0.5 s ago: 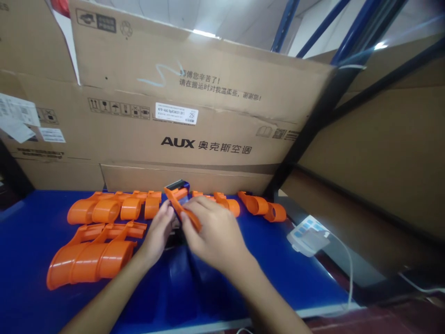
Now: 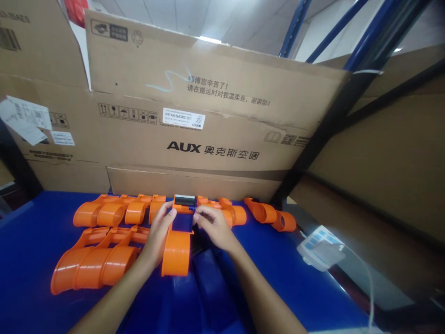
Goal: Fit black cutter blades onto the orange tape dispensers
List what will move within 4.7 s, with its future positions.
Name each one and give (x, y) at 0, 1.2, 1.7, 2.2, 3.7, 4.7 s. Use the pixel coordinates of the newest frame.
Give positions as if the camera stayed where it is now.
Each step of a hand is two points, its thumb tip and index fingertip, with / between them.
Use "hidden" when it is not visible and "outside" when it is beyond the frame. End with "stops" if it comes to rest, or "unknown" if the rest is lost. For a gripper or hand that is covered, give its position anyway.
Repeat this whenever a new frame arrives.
orange tape dispenser: (177, 245) (167, 255) (160, 253) hidden (182, 265) (171, 271)
blue plastic side plate: (194, 210) (180, 202) (175, 203) hidden (190, 216) (210, 212)
black cutter piece: (184, 200) (170, 202) (166, 202) hidden (177, 215) (179, 216)
thin metal cutter blade: (184, 196) hidden hidden hidden (178, 211) (179, 210)
left hand: (176, 207)/(178, 204) (167, 207)/(174, 209) (158, 209)/(164, 208) unknown
right hand: (193, 212)/(195, 220) (191, 221)/(194, 225) (212, 233)/(204, 232) (206, 248)/(206, 247) (195, 227)/(188, 206) (212, 208)/(205, 210)

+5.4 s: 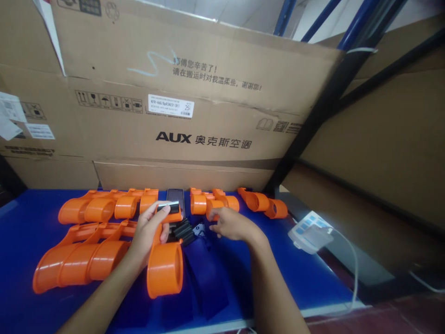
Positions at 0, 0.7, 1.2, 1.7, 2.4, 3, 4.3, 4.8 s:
orange tape dispenser: (165, 261) (169, 264) (147, 251) (153, 252) (161, 253) (166, 262) (145, 240) (166, 216)
black cutter piece: (172, 209) (178, 212) (191, 202) (178, 226) hidden hidden hidden hidden
thin metal cutter blade: (169, 203) (174, 207) (155, 195) (160, 197) (166, 200) (173, 205) (172, 221) hidden
left hand: (171, 205)/(173, 208) (177, 208)/(178, 211) (150, 193)/(158, 203) unknown
right hand: (213, 226)/(211, 222) (191, 215)/(185, 201) (196, 208)/(191, 199) (176, 224)/(173, 222) (188, 208)/(181, 203) (182, 205)/(181, 209) (177, 221)/(170, 217) (169, 241)/(173, 203)

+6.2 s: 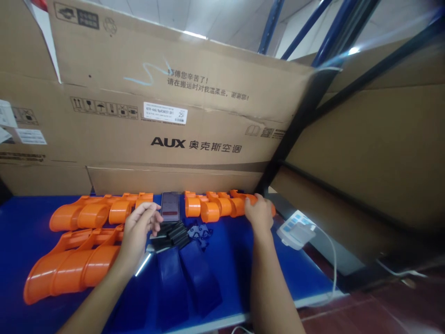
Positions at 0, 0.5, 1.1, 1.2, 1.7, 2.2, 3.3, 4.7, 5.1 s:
orange tape dispenser: (250, 199) (251, 200) (248, 191) (249, 185) (186, 205) (161, 243) (166, 249) (146, 251) (165, 253)
blue plastic side plate: hidden hidden hidden hidden (180, 187) (176, 206) (182, 206) (166, 203) (182, 208)
black cutter piece: hidden hidden (243, 180) (246, 173) (170, 184) (161, 199) (171, 204) (155, 201) (171, 207)
thin metal cutter blade: hidden hidden hidden hidden hidden (160, 196) (171, 200) (155, 196) (171, 203)
left hand: (156, 205)/(158, 207) (156, 205)/(158, 207) (163, 209)/(166, 212) (165, 210)/(167, 213) (159, 204)/(163, 191) (159, 203)/(158, 199) (168, 208)/(165, 200) (148, 203)/(150, 203) (166, 209)/(165, 204)
right hand: (249, 197)/(256, 192) (249, 202)/(250, 197) (248, 192)/(251, 192) (248, 189)/(251, 191) (188, 223)/(203, 221) (182, 215)/(181, 214) (183, 221)/(182, 227) (195, 247)/(190, 242) (184, 222)/(185, 201)

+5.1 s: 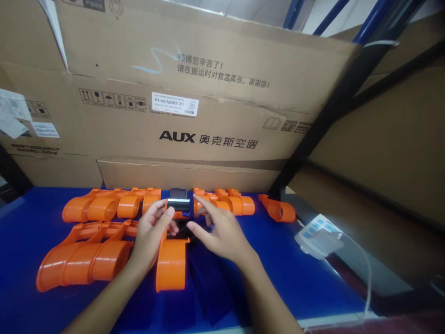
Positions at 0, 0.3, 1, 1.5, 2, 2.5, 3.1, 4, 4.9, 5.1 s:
orange tape dispenser: (171, 257) (181, 266) (178, 265) (179, 258) (176, 260) (179, 265) (171, 266) (155, 261) (162, 264) (167, 273)
blue plastic side plate: (191, 207) (189, 212) (187, 212) (182, 208) (182, 210) (193, 218) (206, 217) hidden hidden hidden
black cutter piece: (179, 205) (177, 213) (176, 214) (169, 211) (169, 212) (176, 215) (175, 213) (188, 209) hidden hidden
thin metal cutter blade: (179, 200) (177, 209) (176, 209) (169, 207) (170, 207) (176, 210) (175, 208) (168, 203) (172, 206) (181, 213)
left hand: (173, 207)/(172, 201) (183, 214)/(181, 214) (182, 212)/(181, 213) (178, 207)/(178, 209) (178, 208)/(178, 211) (181, 210)/(182, 214) (179, 210)/(181, 211) (160, 195)/(174, 212) (165, 198)/(174, 207) (177, 209)/(179, 215)
right hand: (192, 222)/(194, 199) (190, 222)/(187, 198) (187, 224)/(183, 199) (190, 222)/(180, 204) (191, 221)/(180, 205) (188, 222)/(185, 214) (212, 213)/(210, 218) (196, 213)/(191, 203) (189, 210)/(184, 208) (185, 216)/(182, 212)

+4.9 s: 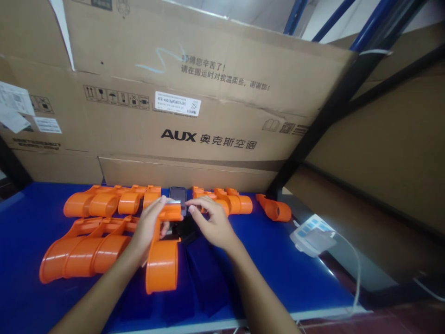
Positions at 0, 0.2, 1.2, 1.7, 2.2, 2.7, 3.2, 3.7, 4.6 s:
orange tape dispenser: (162, 258) (168, 266) (178, 256) (136, 236) (160, 218) (223, 206) (278, 227) (271, 218) (271, 218)
orange tape dispenser: (276, 210) (276, 210) (276, 210) (276, 210) (276, 210) (276, 210) (276, 210) (276, 207) (218, 205)
thin metal cutter blade: (173, 202) (181, 209) (188, 202) (180, 224) hidden hidden hidden hidden hidden
left hand: (166, 195)/(174, 204) (178, 205)/(179, 211) (180, 211)/(180, 199) (140, 190)/(149, 204) (143, 191)/(144, 188) (157, 194)/(166, 196) (162, 198)/(167, 199) (165, 200)/(169, 201) (176, 204)/(179, 196)
right hand: (190, 207)/(184, 205) (185, 212)/(182, 209) (194, 205)/(195, 206) (188, 221)/(186, 225) (186, 223)/(180, 205) (234, 210)/(233, 191) (273, 224)/(285, 220) (282, 204)/(285, 202) (226, 214)/(234, 190)

